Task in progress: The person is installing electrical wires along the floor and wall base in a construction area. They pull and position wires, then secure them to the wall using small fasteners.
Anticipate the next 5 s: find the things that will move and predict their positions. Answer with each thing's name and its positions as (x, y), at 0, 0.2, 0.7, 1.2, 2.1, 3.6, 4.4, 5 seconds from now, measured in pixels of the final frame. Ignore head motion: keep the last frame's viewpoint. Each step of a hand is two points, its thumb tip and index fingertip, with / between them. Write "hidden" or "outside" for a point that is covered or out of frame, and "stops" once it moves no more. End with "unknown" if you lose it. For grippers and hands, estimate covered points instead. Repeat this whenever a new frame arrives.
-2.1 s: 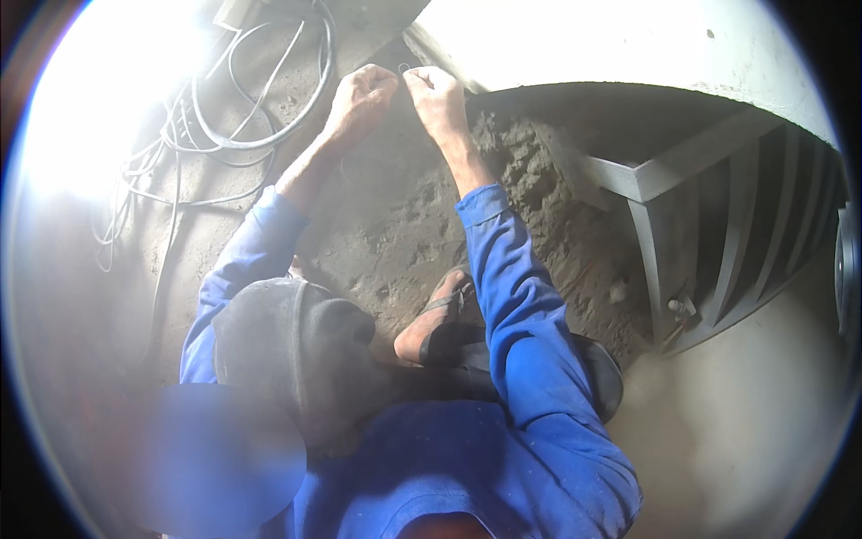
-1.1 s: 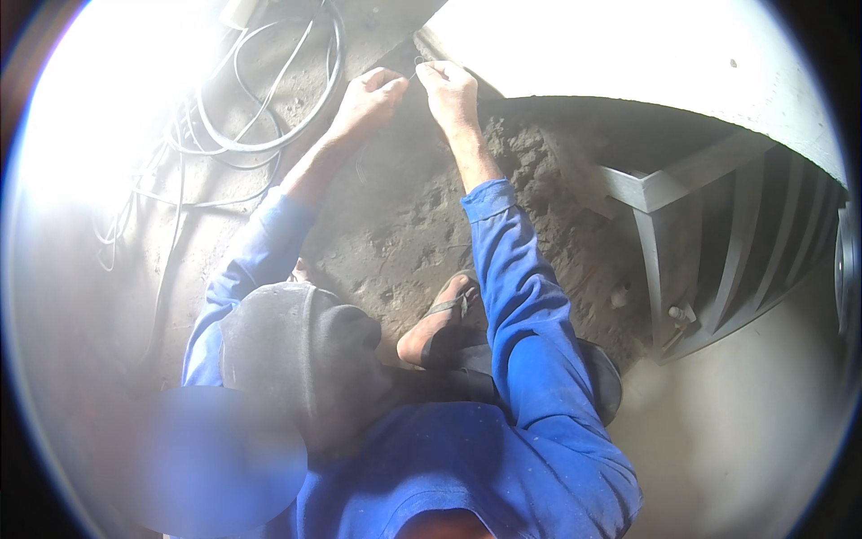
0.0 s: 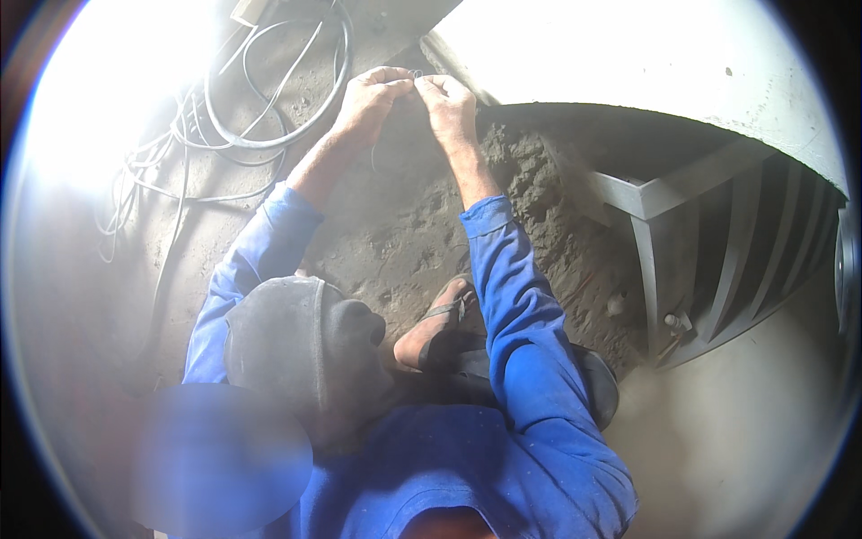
thin metal wire: (414, 75) (413, 76) (413, 78) (416, 71) (403, 55) (409, 62) stops
left hand: (409, 84)/(409, 77) (408, 85)/(407, 76) (405, 83)/(404, 77) (398, 78)/(396, 72) (387, 46)/(392, 47) (406, 71)/(402, 60) (408, 75)/(410, 70) (401, 74)/(403, 71)
right hand: (418, 81)/(420, 83) (417, 83)/(418, 84) (420, 84)/(418, 82) (428, 84)/(428, 84) (414, 56)/(414, 59) (416, 69)/(415, 73) (422, 71)/(418, 75) (414, 77)/(413, 78)

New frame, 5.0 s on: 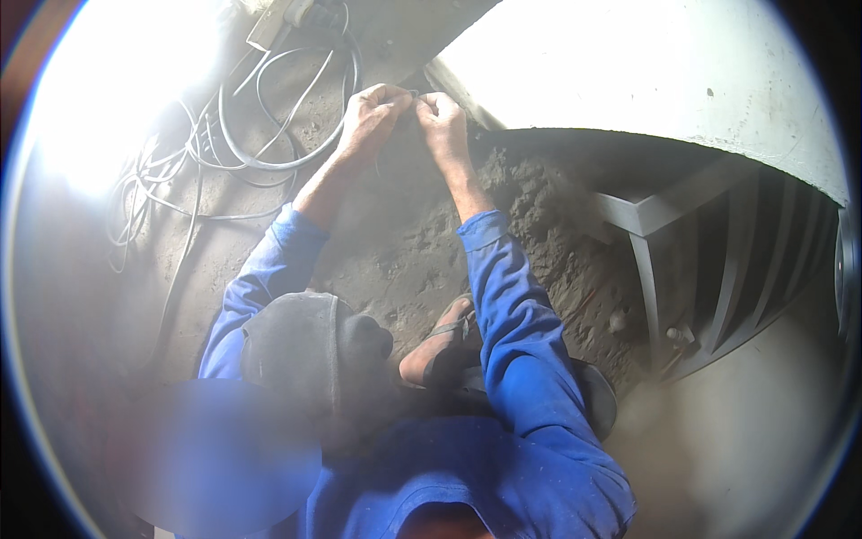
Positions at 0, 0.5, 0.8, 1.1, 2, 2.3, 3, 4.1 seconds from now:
thin metal wire: (414, 94) (409, 93) (412, 85) (408, 101) (388, 66) (384, 67) (393, 57) (390, 71)
left hand: (406, 100)/(408, 97) (405, 94)/(409, 96) (402, 96)/(399, 89) (456, 171)/(459, 155) (465, 130)/(464, 135) (464, 128)/(461, 131) (458, 140)/(448, 139) (384, 104)/(378, 95)
right hand: (419, 103)/(418, 104) (417, 102)/(416, 101) (422, 93)/(419, 94) (424, 81)/(423, 87) (396, 54)/(395, 60) (391, 51)/(392, 57) (395, 58)/(398, 60) (392, 68)/(400, 67)

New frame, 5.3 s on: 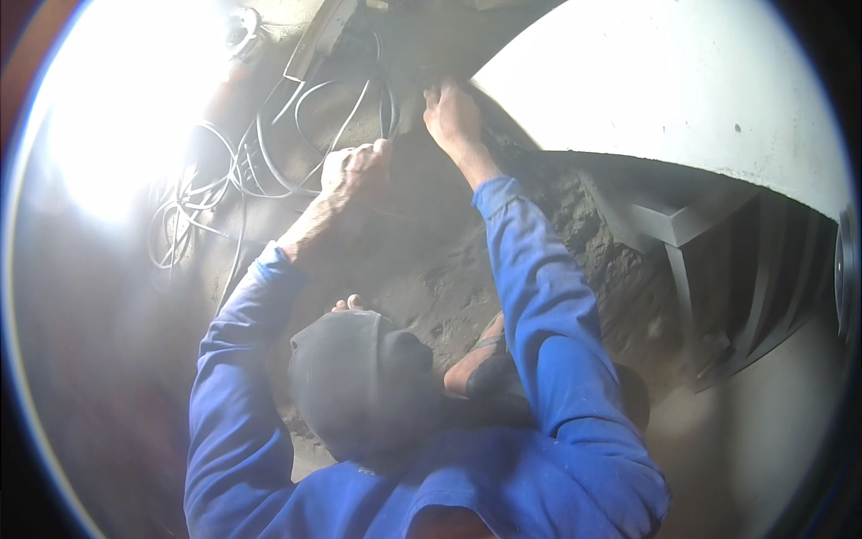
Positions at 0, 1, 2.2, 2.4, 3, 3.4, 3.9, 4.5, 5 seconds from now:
left hand: (375, 172)/(375, 149) (402, 73)/(399, 73) (402, 79)/(392, 87) (401, 82)/(393, 89) (403, 86)/(394, 91) (409, 97)/(401, 101) (410, 112)/(402, 115) (360, 197)/(354, 174) (281, 201)/(281, 183)
right hand: (430, 95)/(442, 91) (448, 124)/(445, 123) (420, 84)/(422, 95) (418, 82)/(419, 91) (432, 110)/(431, 120) (486, 154)/(484, 162) (470, 164)/(467, 169) (395, 156)/(394, 160) (362, 160)/(362, 161)

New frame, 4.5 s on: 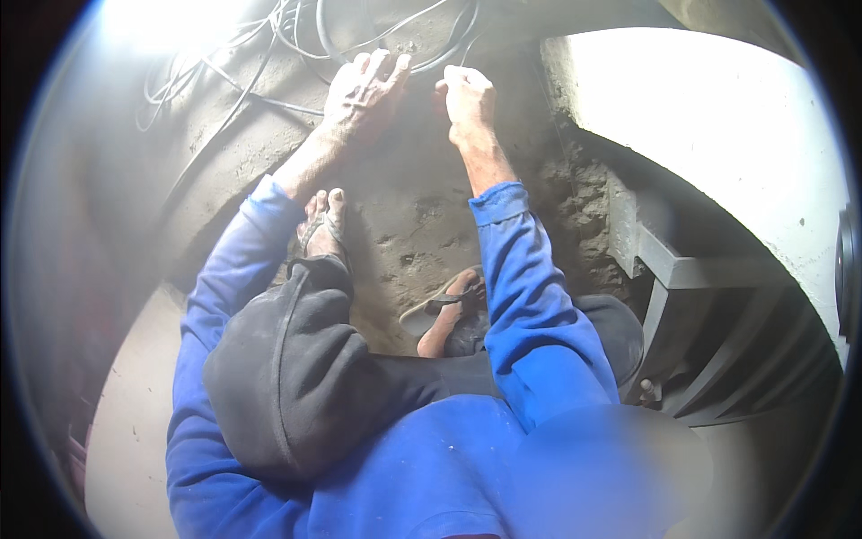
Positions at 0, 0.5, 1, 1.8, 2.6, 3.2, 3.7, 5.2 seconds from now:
thin metal wire: (466, 53) (457, 47) (458, 45) (454, 52) (458, 72) (437, 77) (423, 89) (403, 126)
left hand: (394, 92)/(399, 67) (309, 66)/(318, 48) (303, 72)/(310, 47) (278, 36)/(285, 15) (353, 117)/(353, 85) (368, 148)/(380, 147) (362, 159)/(369, 158) (352, 178)/(360, 175)
right hand: (449, 69)/(444, 73) (414, 57)/(413, 60) (415, 74)/(413, 74) (409, 84)/(409, 86) (419, 101)/(415, 101) (411, 90)/(418, 94) outside/(470, 2) outside

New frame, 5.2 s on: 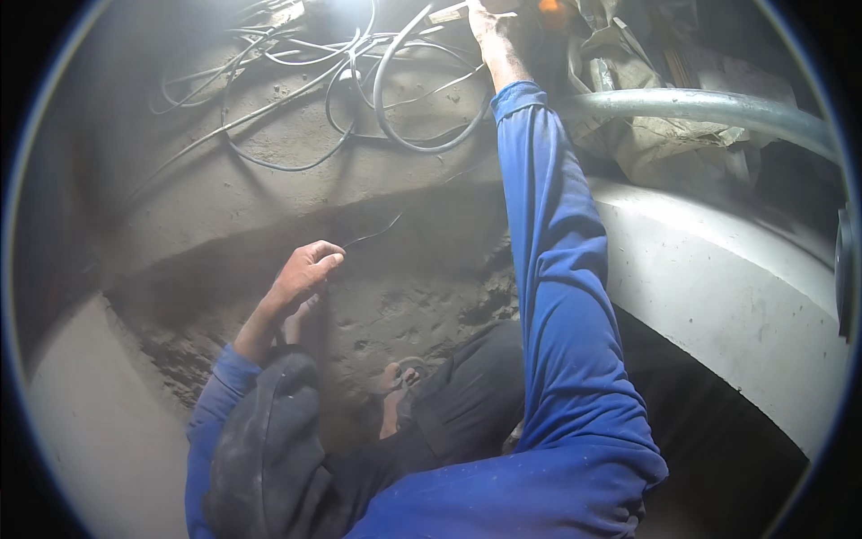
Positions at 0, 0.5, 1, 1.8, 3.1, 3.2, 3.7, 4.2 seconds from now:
thin metal wire: (393, 222) (407, 207) (394, 215) (426, 210) (272, 240) (274, 248) (251, 306) (246, 299)
left hand: (339, 257)/(342, 255) (327, 259)/(332, 258) (319, 256)/(326, 255) (310, 260)/(315, 260) (164, 314)/(166, 312) (166, 323)/(167, 320) (169, 397)/(175, 393) (157, 398)/(163, 398)
right hand: (476, 8)/(512, 8) (467, 0)/outside (463, 0)/outside (358, 264)/(345, 240) (339, 441)/(329, 412) (337, 456)/(329, 428) (380, 521)/(388, 502) outside/(479, 522)

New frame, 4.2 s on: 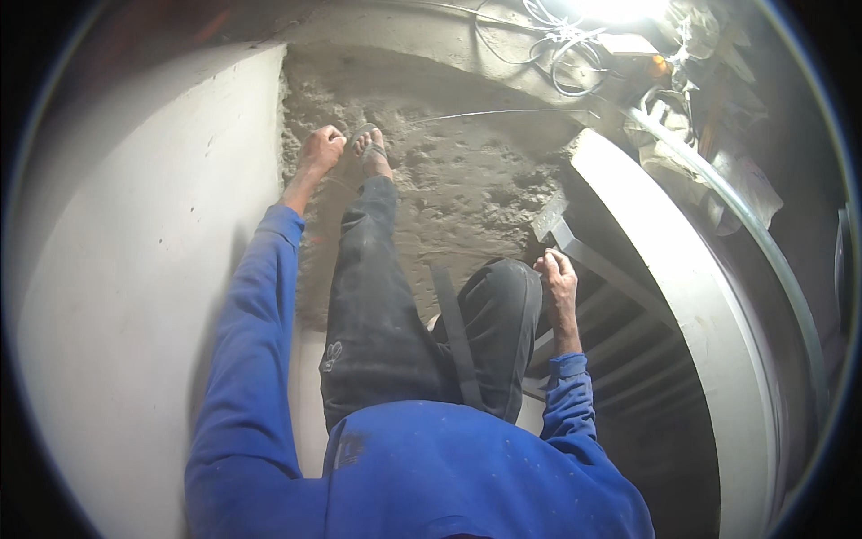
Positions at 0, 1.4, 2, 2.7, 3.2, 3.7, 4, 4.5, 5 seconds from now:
thin metal wire: (478, 113) (416, 99) (406, 89) (394, 78) (392, 78) (409, 75) (413, 76) (398, 59) (427, 53)
left hand: (343, 139)/(340, 142) (295, 118)/(295, 121) (291, 116)/(288, 115) (302, 102)/(301, 100) (309, 96)/(307, 95) (298, 90)/(295, 90) (303, 89)/(299, 88) (298, 39)/(295, 37) (305, 24)/(301, 24)
right hand: (546, 256)/(542, 251) (453, 90)/(453, 79) (402, 55)/(395, 47) (330, 39)/(319, 16) outside unknown

